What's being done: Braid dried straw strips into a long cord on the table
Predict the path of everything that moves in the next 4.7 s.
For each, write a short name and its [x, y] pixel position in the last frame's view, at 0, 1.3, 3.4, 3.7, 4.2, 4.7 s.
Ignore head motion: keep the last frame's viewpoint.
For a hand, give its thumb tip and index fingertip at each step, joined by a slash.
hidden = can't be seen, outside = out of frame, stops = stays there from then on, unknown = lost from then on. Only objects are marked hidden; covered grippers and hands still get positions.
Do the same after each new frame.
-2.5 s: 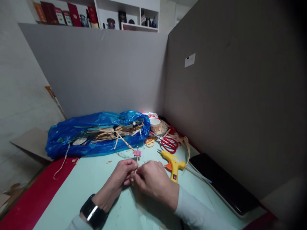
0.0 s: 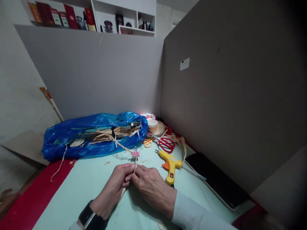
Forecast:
braided straw cord with pink clip: [136, 163] [139, 161] hidden [138, 164] [142, 156] [140, 155]
left hand: [153, 167]/[151, 169] [151, 170]/[149, 176] unknown
right hand: [147, 183]/[146, 180] [156, 169]/[155, 172] [140, 139]/[139, 139] [114, 160]/[112, 159] [147, 122]/[145, 121] [141, 110]/[142, 116]

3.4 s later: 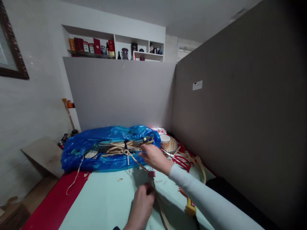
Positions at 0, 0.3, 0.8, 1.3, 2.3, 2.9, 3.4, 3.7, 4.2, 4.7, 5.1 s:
braided straw cord with pink clip: hidden [153, 183] [156, 173] [154, 172] hidden [154, 182] [154, 184] [154, 183] [155, 182] [153, 182] [156, 177]
wide tapered straw strip: hidden hidden hidden hidden hidden hidden hidden hidden [129, 145] [155, 169] [157, 181]
thin pale straw scrap: [128, 158] [128, 158] [128, 158] [128, 158] [127, 160] [140, 147] hidden hidden hidden hidden hidden
right hand: [155, 154]/[154, 154] [131, 176]/[128, 174] [161, 137]/[159, 135] [156, 125]/[156, 130] [142, 151]/[141, 153] [154, 134]/[151, 139] [129, 151]/[129, 150] [140, 150]/[141, 146] [151, 148]/[150, 150] [170, 174]/[170, 178] [174, 185]/[173, 191]

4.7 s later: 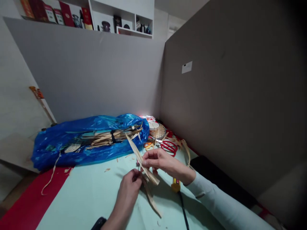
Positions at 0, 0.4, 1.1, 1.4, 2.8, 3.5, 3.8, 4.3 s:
braided straw cord with pink clip: [141, 170] [144, 165] [146, 163] [145, 165] [148, 165] [144, 166] stops
wide tapered straw strip: [140, 158] [144, 169] [145, 168] [144, 169] [155, 183] [167, 195] [183, 217] [180, 220]
left hand: [157, 173]/[157, 176] [160, 174]/[157, 174] [161, 177]/[154, 181] [160, 176]/[157, 182] [164, 176]/[158, 180] [158, 171]/[154, 174] stops
right hand: [156, 162]/[157, 164] [161, 171]/[161, 176] [160, 177]/[161, 178] [161, 174]/[162, 177] [161, 170]/[160, 169] [163, 173]/[160, 173] [166, 181]/[166, 184] [165, 182]/[165, 183]

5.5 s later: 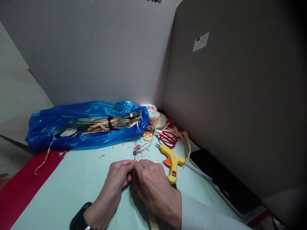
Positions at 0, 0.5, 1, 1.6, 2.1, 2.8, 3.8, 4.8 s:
left hand: [153, 165]/[153, 166] [152, 161]/[151, 161] [152, 161]/[145, 160] [150, 173]/[152, 182] [151, 168]/[152, 179] [154, 165]/[149, 175] [152, 166]/[150, 169] [150, 184]/[157, 189]
right hand: [150, 175]/[148, 173] [149, 160]/[148, 166] [146, 163]/[150, 169] [152, 165]/[151, 168] [153, 166]/[152, 166] [157, 167]/[157, 174] [148, 167]/[148, 173] [150, 169]/[151, 175]

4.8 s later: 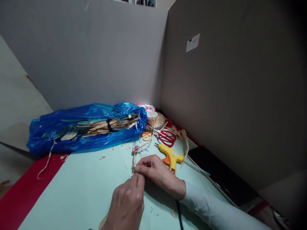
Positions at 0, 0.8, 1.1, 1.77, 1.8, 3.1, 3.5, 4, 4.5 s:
left hand: [150, 183]/[157, 187] [154, 166]/[149, 172] [153, 167]/[150, 177] [151, 167]/[151, 171] [151, 167]/[151, 172] [154, 189]/[160, 193] [151, 163]/[150, 169] [152, 167]/[146, 174] [152, 168]/[148, 173]
right hand: [150, 169]/[150, 174] [153, 168]/[153, 177] [154, 171]/[158, 177] [147, 178]/[147, 178] [147, 173]/[148, 175] [150, 169]/[150, 179] [146, 169]/[149, 173] [153, 169]/[155, 175] [151, 187]/[146, 185]

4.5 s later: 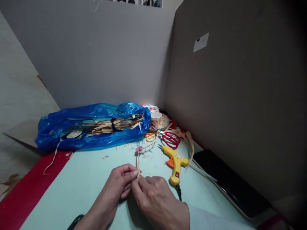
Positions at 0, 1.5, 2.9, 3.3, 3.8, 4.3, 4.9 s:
braided straw cord with pink clip: [138, 161] [138, 161] [138, 161] [139, 161] [138, 165] [142, 166] [142, 163]
right hand: [154, 188]/[148, 186] [154, 171]/[154, 175] [154, 174]/[155, 169] [160, 176]/[156, 174] [160, 172]/[162, 176] [135, 126]/[133, 128] [133, 123]/[133, 125]

